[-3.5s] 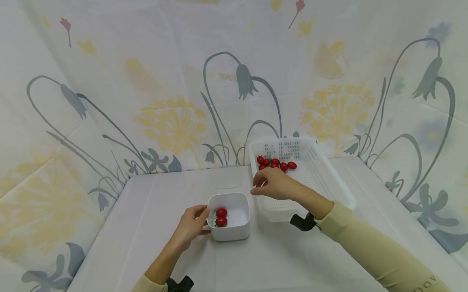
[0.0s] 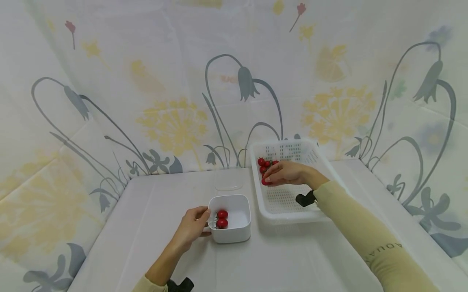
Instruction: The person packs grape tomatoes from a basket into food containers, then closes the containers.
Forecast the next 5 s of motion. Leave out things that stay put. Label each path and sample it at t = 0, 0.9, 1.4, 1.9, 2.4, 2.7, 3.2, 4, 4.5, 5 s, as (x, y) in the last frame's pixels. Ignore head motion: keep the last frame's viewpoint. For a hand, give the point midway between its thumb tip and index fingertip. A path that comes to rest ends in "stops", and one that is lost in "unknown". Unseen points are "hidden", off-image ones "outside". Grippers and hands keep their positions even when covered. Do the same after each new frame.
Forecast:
red grape tomato: (266, 181) (265, 177) (257, 180) (243, 189) (226, 203) (220, 211) (215, 216) (221, 214) (229, 216) (229, 216)
right hand: (268, 180) (267, 176) (260, 180) (243, 189) (227, 203) (221, 209) (218, 216) (221, 216) (228, 214) (230, 214)

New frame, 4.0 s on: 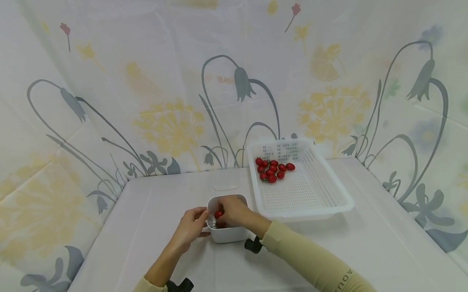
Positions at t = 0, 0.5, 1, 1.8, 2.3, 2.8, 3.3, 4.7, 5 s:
red grape tomato: (290, 166) (290, 166) (290, 166) (290, 166) (290, 166) (290, 166) (289, 167) (281, 178) (278, 179)
right hand: (219, 216) (226, 213) (228, 213) (255, 186) (278, 167) (291, 160) (293, 163) (281, 179) (279, 180)

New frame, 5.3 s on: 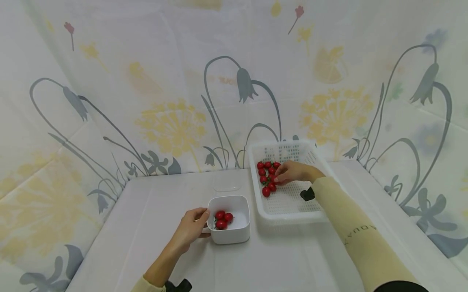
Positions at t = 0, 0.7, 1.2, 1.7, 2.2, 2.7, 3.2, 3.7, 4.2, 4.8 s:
red grape tomato: (276, 180) (272, 176) (270, 175) (267, 176) (258, 181) (245, 193) (231, 203) (218, 212) (216, 215) (229, 219)
right hand: (278, 180) (273, 176) (272, 176) (269, 176) (260, 183) (247, 193) (232, 204) (220, 213) (219, 214) (224, 214)

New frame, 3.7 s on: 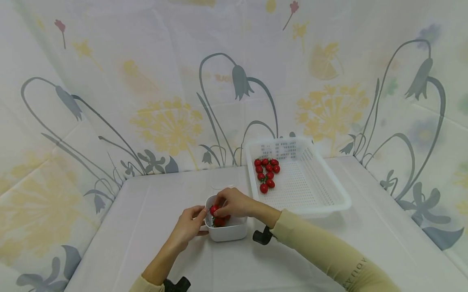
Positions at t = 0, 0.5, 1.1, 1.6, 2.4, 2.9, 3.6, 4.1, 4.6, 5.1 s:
red grape tomato: (215, 210) (214, 213) (226, 216) (237, 220) stops
right hand: (217, 211) (217, 212) (222, 212) (227, 207) (240, 203) (257, 188) (279, 168) (280, 169) (275, 180) (271, 184)

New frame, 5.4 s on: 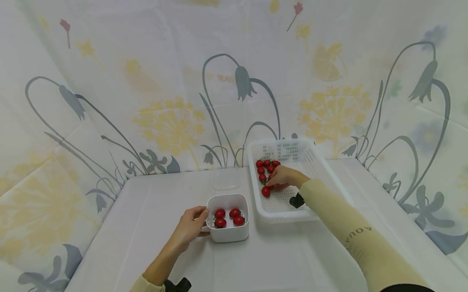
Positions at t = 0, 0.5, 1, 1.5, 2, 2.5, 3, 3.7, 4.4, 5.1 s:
red grape tomato: (270, 186) (265, 181) (263, 179) (261, 178) (253, 183) (247, 190) (240, 195) (228, 202) (220, 209) (215, 214)
right hand: (270, 186) (266, 183) (264, 180) (263, 179) (256, 185) (249, 191) (242, 196) (230, 203) (222, 210) (217, 214)

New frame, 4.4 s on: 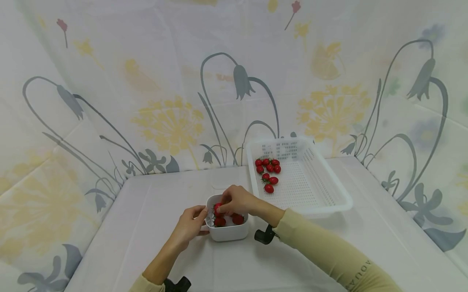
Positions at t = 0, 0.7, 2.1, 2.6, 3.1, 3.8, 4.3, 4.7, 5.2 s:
right hand: (221, 209) (216, 213) (230, 208) (246, 197) (264, 178) (274, 165) (276, 172) (275, 178) (274, 182)

